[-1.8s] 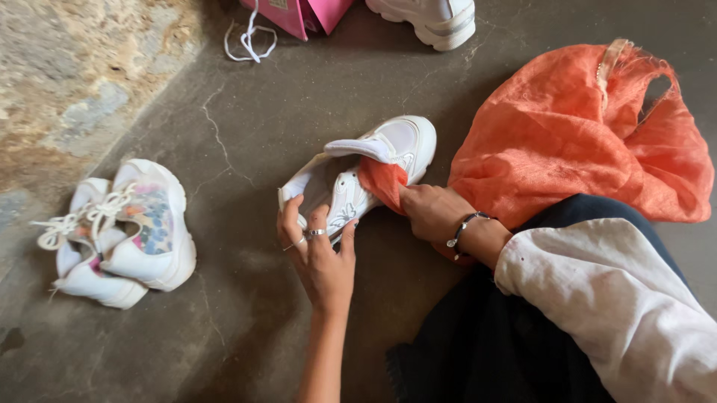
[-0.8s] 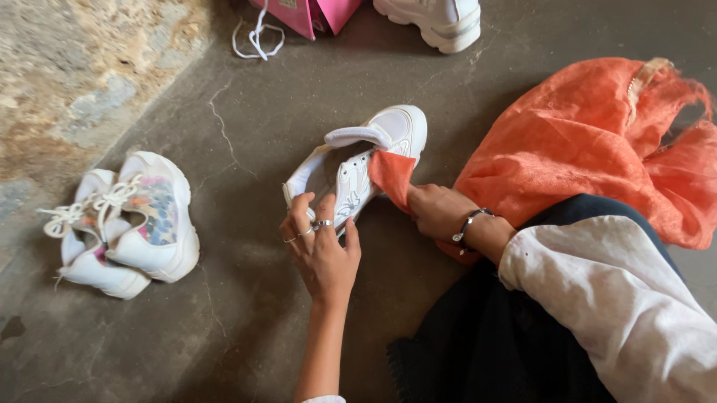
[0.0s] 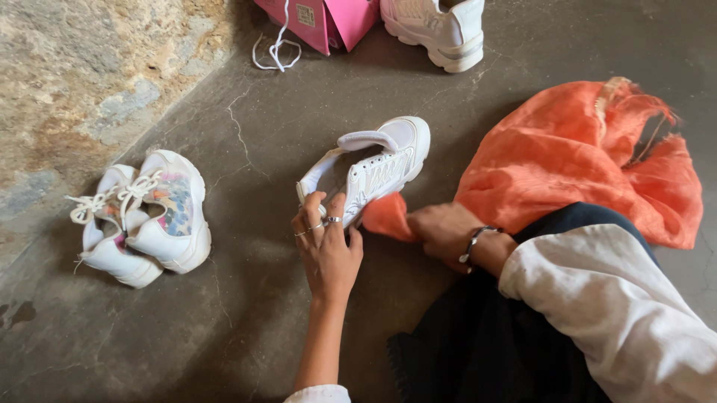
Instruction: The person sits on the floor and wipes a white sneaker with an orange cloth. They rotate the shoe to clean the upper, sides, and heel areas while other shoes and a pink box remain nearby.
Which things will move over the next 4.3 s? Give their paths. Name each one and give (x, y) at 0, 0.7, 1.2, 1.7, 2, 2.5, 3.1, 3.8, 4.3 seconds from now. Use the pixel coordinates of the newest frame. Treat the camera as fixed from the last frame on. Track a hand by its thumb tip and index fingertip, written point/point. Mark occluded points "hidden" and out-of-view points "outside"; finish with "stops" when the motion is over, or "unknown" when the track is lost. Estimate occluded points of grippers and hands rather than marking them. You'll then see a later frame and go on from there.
left hand: (351, 228)/(340, 196) (349, 226)/(338, 197) (347, 231)/(342, 199) (345, 228)/(336, 197) (347, 232)/(336, 197) (347, 226)/(339, 200) (348, 229)/(339, 202) (348, 224)/(340, 200) (348, 232)/(328, 185)
right hand: (429, 244)/(422, 235) (420, 219)/(411, 210) (448, 199)/(445, 187) (432, 210)/(429, 200) (433, 236)/(429, 225) (437, 182)/(440, 160) (433, 230)/(431, 222) (426, 171)/(435, 145) (429, 202)/(438, 207)

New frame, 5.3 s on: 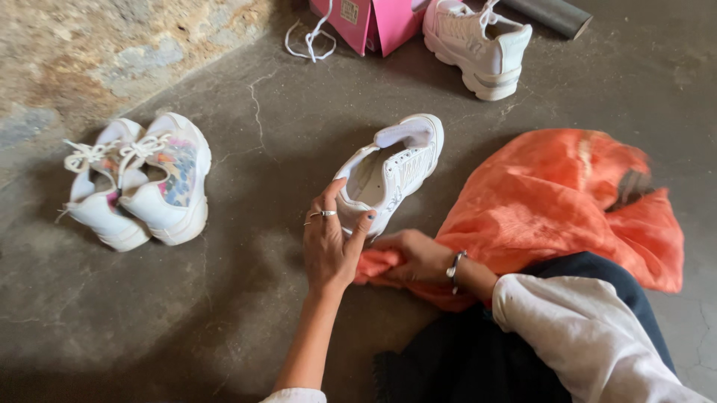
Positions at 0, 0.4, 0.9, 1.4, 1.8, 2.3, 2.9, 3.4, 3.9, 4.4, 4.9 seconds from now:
white unlaced sneaker: (392, 170) (388, 173) (392, 166) (380, 191) (364, 184) (357, 185) (349, 186) (354, 187) (340, 183) (371, 194) (375, 197)
orange cloth: (555, 205) (565, 196) (546, 200) (568, 206) (567, 189) (583, 201) (558, 193) (568, 194) (566, 198) (547, 186) (567, 197)
left hand: (372, 211)/(341, 178) (361, 205)/(342, 178) (363, 203)/(349, 181) (341, 215)/(338, 219) (384, 221)/(359, 184) (337, 218)/(317, 187) (383, 227)/(363, 191) (410, 241)/(400, 196) (351, 205)/(300, 187) (354, 193)/(363, 189) (356, 195)/(365, 189)
right hand: (381, 273)/(373, 255) (460, 170)/(471, 153) (403, 225)/(384, 195) (473, 187)/(467, 176) (422, 193)/(414, 168) (453, 199)/(446, 179) (402, 231)/(391, 216) (460, 178)/(457, 159) (409, 249)/(391, 236) (402, 209)/(388, 166) (405, 228)/(403, 217)

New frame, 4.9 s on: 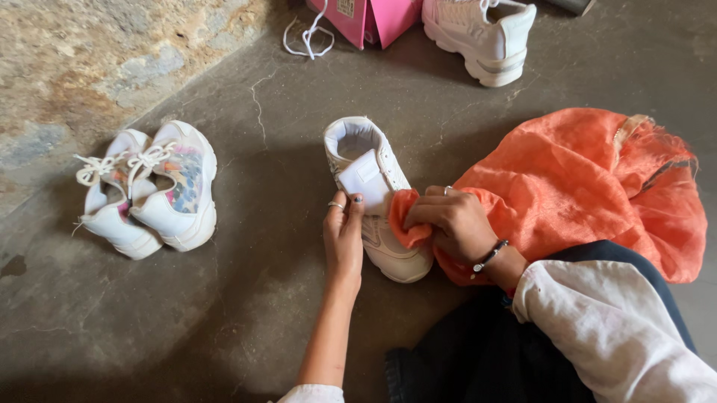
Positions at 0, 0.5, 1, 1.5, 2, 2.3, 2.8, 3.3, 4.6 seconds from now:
white unlaced sneaker: (378, 197) (381, 197) (383, 196) (382, 190) (380, 196) (379, 197) (370, 185) (374, 188) (367, 175)
orange cloth: (571, 190) (548, 185) (559, 188) (542, 180) (547, 193) (558, 190) (548, 179) (565, 192) (556, 184)
left hand: (358, 196)/(367, 190) (375, 204)/(374, 193) (366, 203)/(373, 191) (362, 205)/(365, 184) (363, 204)/(363, 193) (389, 224)/(349, 195) (369, 216)/(347, 188) (380, 222)/(367, 189) (382, 231)/(364, 190)
right hand: (408, 227)/(405, 217) (405, 213)/(367, 174) (412, 214)/(377, 172) (395, 215)/(359, 179) (432, 263)/(390, 253) (460, 223)/(424, 203) (405, 215)/(368, 177) (443, 280)/(409, 215) (417, 234)/(420, 226)

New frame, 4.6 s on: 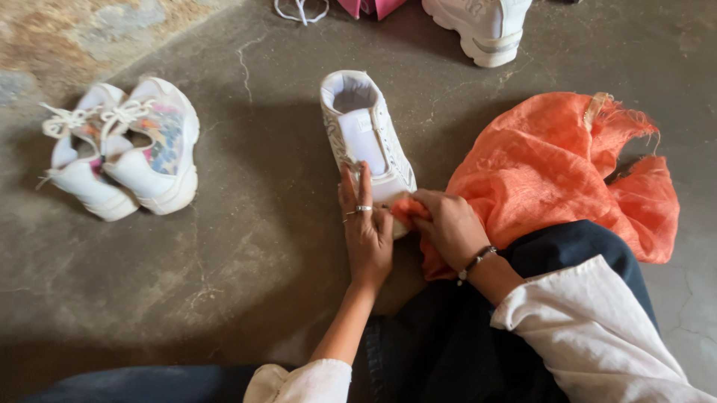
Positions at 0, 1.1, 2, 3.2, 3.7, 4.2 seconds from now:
white unlaced sneaker: (367, 151) (367, 148) (374, 157) (373, 157) (371, 152) (389, 159)
orange cloth: (555, 174) (552, 166) (546, 187) (546, 179) (542, 171) (554, 181)
left hand: (379, 210)/(364, 166) (372, 205)/(363, 161) (383, 204)/(366, 166) (378, 203)/(367, 163) (364, 205)/(366, 163) (360, 205)/(365, 162)
right hand: (413, 215)/(416, 207) (418, 192)/(420, 181) (426, 262)/(420, 219) (411, 212)/(414, 188) (419, 177)/(422, 165) (390, 246)/(374, 212)

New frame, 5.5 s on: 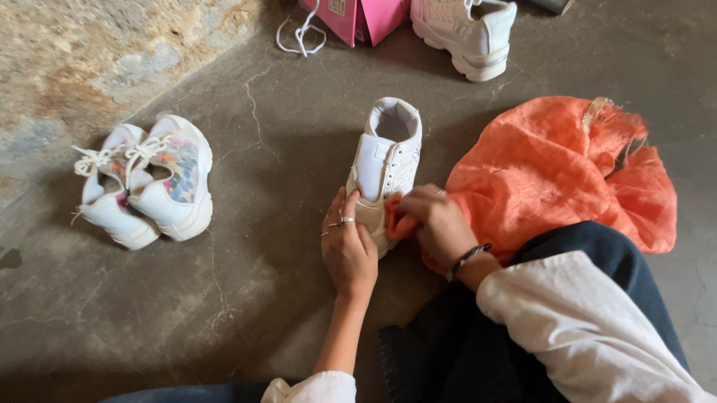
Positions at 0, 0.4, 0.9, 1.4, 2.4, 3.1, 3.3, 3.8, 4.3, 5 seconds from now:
orange cloth: (555, 177) (544, 164) (541, 173) (541, 160) (547, 161) (555, 169) (551, 159) (558, 173) (561, 166) (563, 165)
left hand: (355, 221)/(354, 191) (350, 222)/(352, 189) (365, 217)/(353, 192) (349, 220)/(353, 187) (348, 219)/(353, 187) (345, 217)/(352, 186) (344, 215)/(351, 184) (333, 209)/(336, 187) stops
right hand: (417, 222)/(398, 212) (434, 168)/(433, 141) (391, 256)/(368, 232) (427, 156)/(430, 140) (421, 161)/(427, 132) (431, 185)/(425, 166) (443, 156)/(436, 145) (369, 253)/(355, 233) (461, 159)/(454, 149) (443, 193)/(437, 188)

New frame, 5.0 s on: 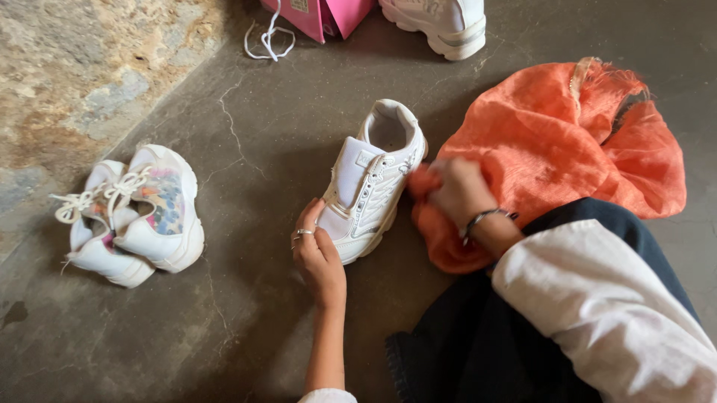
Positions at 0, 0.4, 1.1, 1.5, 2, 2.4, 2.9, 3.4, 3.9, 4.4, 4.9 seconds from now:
orange cloth: (555, 146) (561, 147) (557, 145) (540, 149) (563, 153) (498, 167) (511, 175) (501, 177) (491, 184) (515, 170) (503, 188)
left hand: (317, 229)/(319, 202) (315, 229)/(318, 204) (318, 231)/(320, 205) (318, 231)/(319, 205) (350, 239)/(330, 200) (372, 275)/(328, 200) (365, 269)/(333, 197) (370, 248)/(330, 203) (362, 250)/(326, 204) stops
right hand: (434, 191)/(427, 186) (413, 183)/(430, 138) (446, 153)/(453, 128) (387, 216)/(380, 188) (428, 174)/(435, 152) (401, 202)/(380, 148) (412, 245)/(361, 204) (399, 246)/(342, 214) (391, 243)/(335, 216) (433, 180)/(393, 142) (400, 226)/(358, 202)

